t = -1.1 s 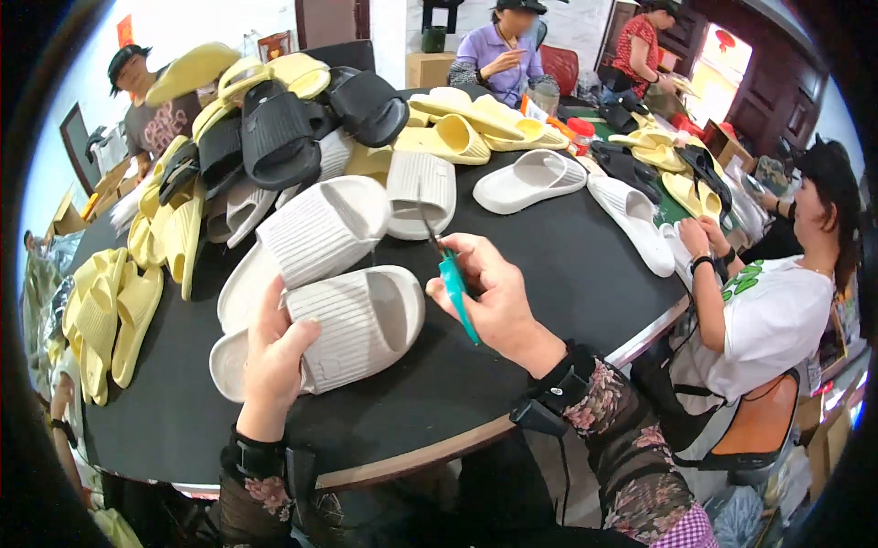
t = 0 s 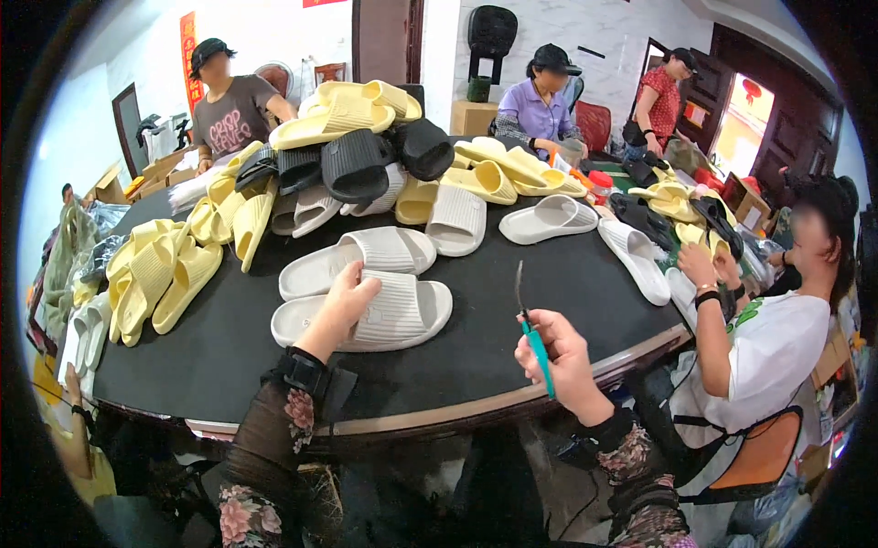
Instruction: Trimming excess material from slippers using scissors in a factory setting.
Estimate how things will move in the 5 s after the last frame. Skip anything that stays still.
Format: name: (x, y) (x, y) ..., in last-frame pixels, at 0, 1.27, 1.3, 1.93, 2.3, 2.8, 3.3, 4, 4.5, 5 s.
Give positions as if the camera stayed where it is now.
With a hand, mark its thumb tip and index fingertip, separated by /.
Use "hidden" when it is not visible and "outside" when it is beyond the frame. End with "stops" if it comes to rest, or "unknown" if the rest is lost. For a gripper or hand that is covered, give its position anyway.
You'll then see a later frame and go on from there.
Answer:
teal-handled scissors: (530, 333) (463, 331) (460, 328) (457, 303) (466, 284) (474, 278) (472, 278) (472, 279) (466, 282) (451, 310)
pair of white ribbed slippers: (364, 288) (551, 289) stops
left hand: (373, 282)/(366, 263) (388, 373)/(393, 352) (387, 377)/(394, 357) (388, 373)/(385, 350) (197, 481)/(187, 469) outside outside outside outside outside
right hand: (517, 353)/(524, 318) (462, 354)/(460, 310) (457, 351)/(454, 311) (439, 309)/(439, 283) (454, 296)/(455, 274) (462, 283)/(461, 266) (459, 284)/(458, 265) (458, 287)/(457, 266) (453, 292)/(456, 270) (443, 324)/(443, 298)

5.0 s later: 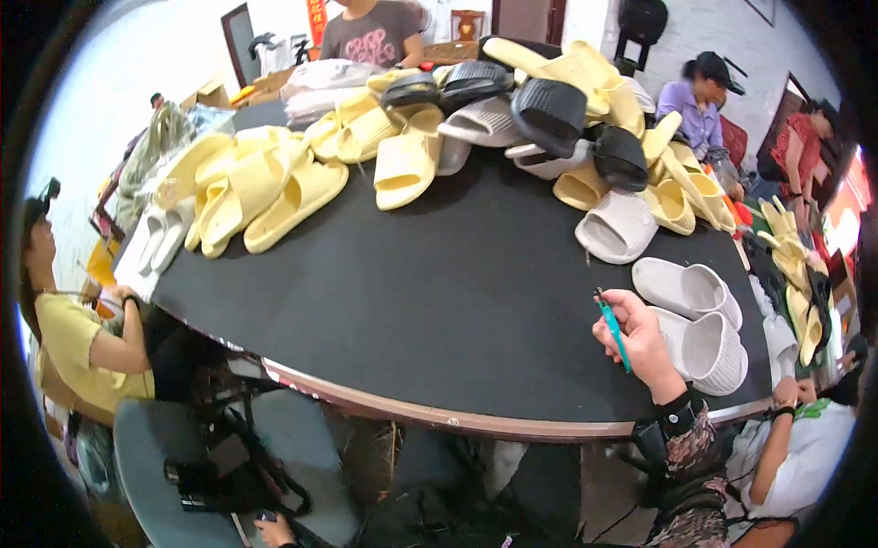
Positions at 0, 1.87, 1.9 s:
pair of yellow ribbed slippers: (247, 189) (470, 296) (477, 301)
left hand: (275, 514)/(256, 522) (471, 349)/(469, 337) (476, 361)/(469, 350)
right hand: (597, 328)/(602, 299) (596, 311)/(599, 286) (595, 309)/(598, 283)

